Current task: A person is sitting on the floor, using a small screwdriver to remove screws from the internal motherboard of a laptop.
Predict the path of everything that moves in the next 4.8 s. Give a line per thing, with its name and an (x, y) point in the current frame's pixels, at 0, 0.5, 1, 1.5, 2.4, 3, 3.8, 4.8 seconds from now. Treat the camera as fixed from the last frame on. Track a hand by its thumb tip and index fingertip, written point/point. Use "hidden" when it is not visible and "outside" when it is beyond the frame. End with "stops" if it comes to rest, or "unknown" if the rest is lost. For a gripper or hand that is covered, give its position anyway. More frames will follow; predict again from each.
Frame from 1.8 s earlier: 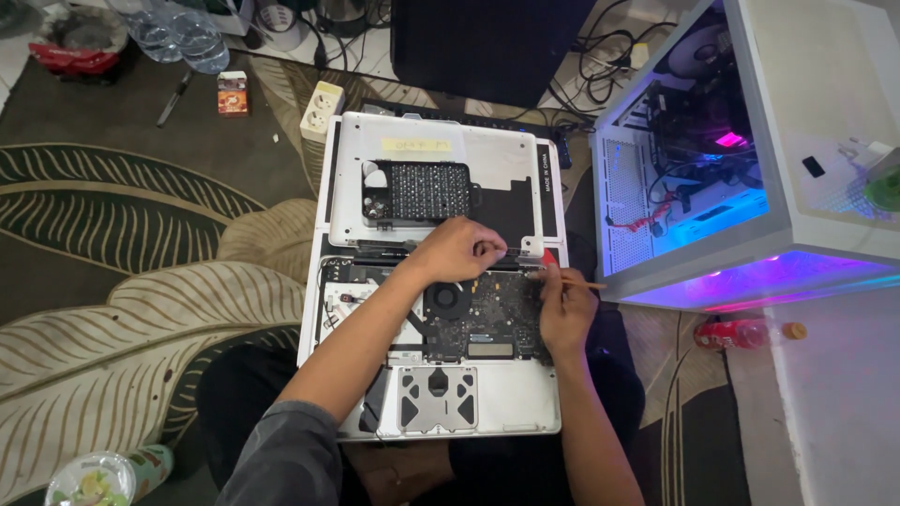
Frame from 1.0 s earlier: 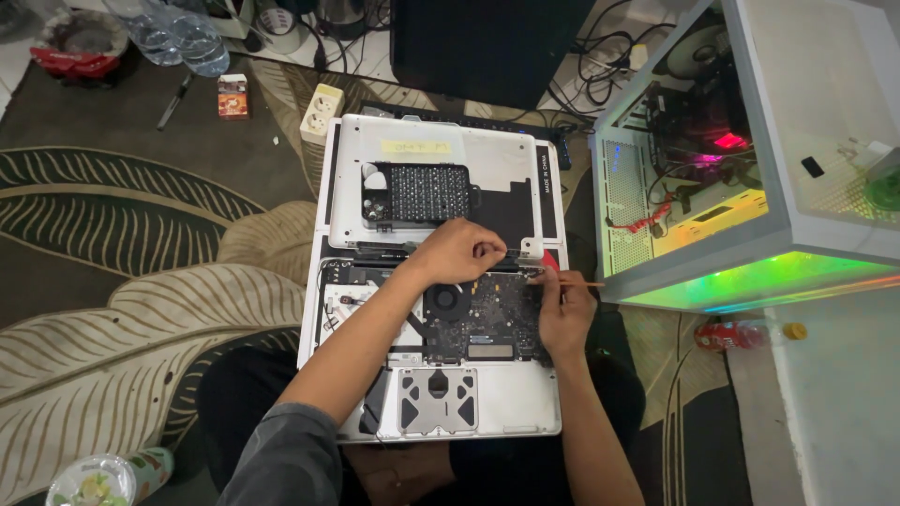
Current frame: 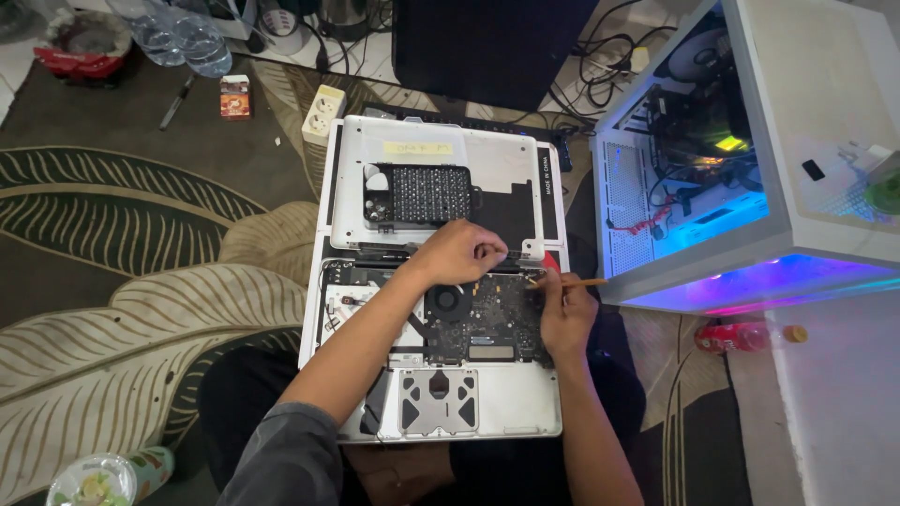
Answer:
right hand: (551, 272)/(540, 286) (548, 265)/(537, 275) (547, 267)/(540, 265) (553, 268)/(541, 279) stops

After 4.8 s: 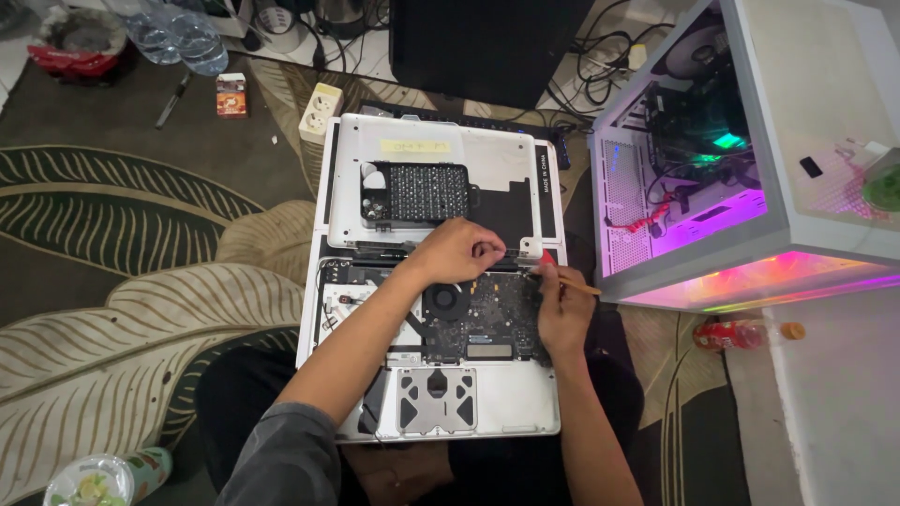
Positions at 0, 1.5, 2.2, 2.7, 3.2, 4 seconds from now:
thin orange-handled brush: (562, 281) (537, 281) (542, 281) (517, 274) stops
right hand: (547, 266)/(538, 276) (512, 272)/(510, 287) (519, 273)/(513, 285) (498, 269)/(497, 287) (500, 262)/(498, 289) (494, 268)/(494, 293)

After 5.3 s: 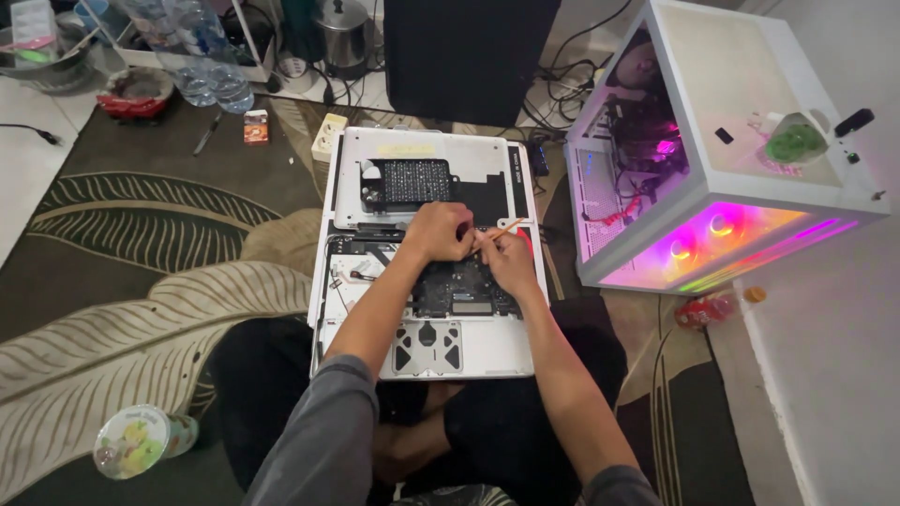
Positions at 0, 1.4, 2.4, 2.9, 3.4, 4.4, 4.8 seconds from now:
thin orange-handled brush: (498, 233) (486, 245) (489, 249) (490, 247) (489, 249) stops
right hand: (479, 236)/(479, 257) (474, 240)/(473, 256) (473, 245)/(469, 258) (477, 240)/(474, 256) (476, 242)/(472, 259) (474, 260)/(476, 279) (471, 258)/(476, 279)

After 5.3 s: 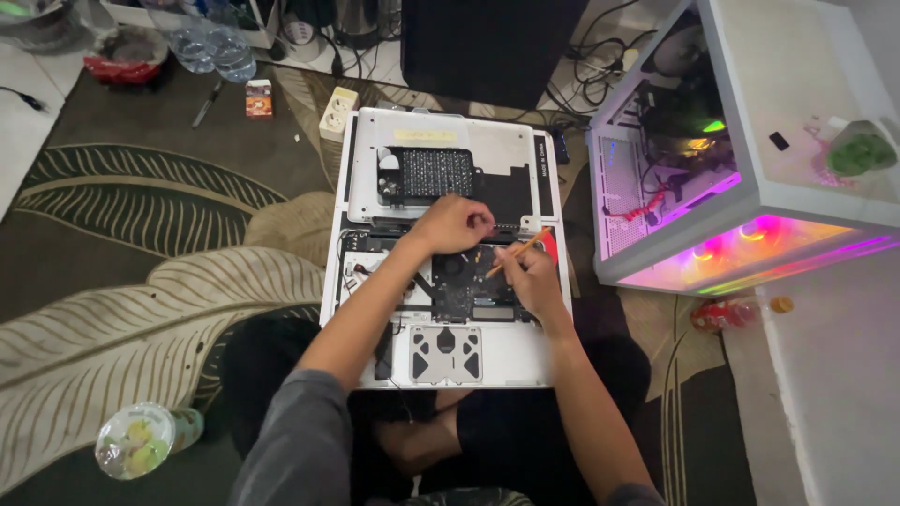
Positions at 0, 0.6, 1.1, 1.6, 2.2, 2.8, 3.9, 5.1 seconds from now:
left hand: (482, 229)/(488, 229) (450, 286)/(450, 265) (460, 297)/(453, 265) (463, 305)/(458, 286) (463, 296)/(460, 296) (462, 286)/(459, 291) (461, 289)/(455, 288) (460, 287)/(452, 279)

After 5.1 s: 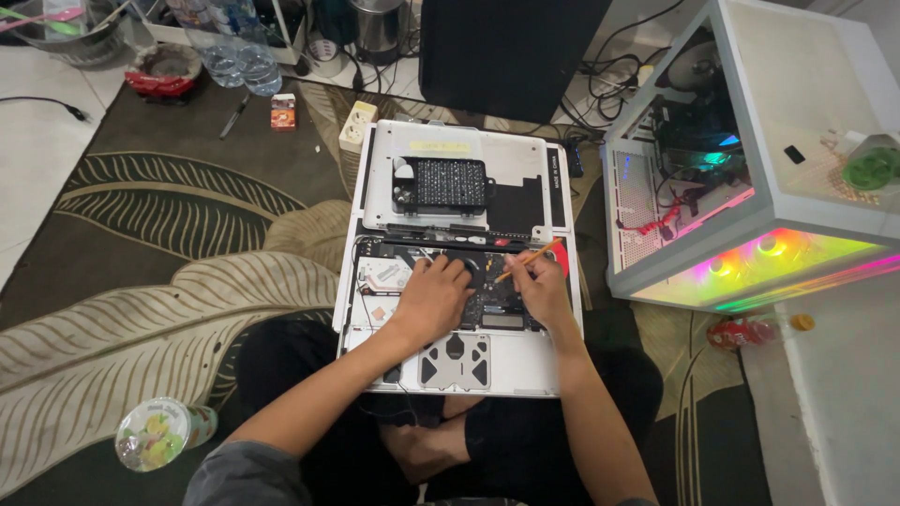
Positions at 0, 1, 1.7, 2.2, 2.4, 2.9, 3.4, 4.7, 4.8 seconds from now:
left hand: (470, 292)/(462, 284) (474, 303)/(478, 279) (476, 315)/(484, 281) (478, 310)/(471, 266) (471, 292)/(469, 268) (482, 242)/(485, 241) (475, 236)/(481, 232) stops

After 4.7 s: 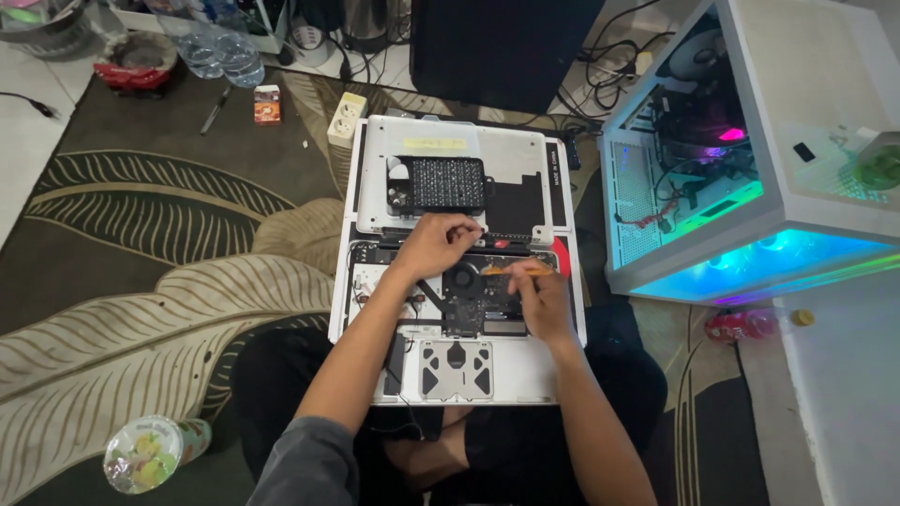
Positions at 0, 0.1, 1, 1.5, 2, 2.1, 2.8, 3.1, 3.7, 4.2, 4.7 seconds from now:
left hand: (472, 240)/(478, 234) (473, 240)/(479, 235) (473, 241)/(480, 235) (472, 240)/(479, 233) (471, 241)/(478, 235) (472, 240)/(478, 235) outside outside outside (466, 240)/(468, 243) (464, 235)/(469, 235)
right hand: (516, 267)/(505, 275) (515, 268)/(504, 271) (519, 268)/(509, 275) (528, 265)/(515, 281) (531, 264)/(517, 279) (529, 264)/(515, 279) (537, 257)/(519, 267) (534, 258)/(518, 266) (533, 259)/(521, 265) (534, 251)/(518, 263) (527, 263)/(515, 273)

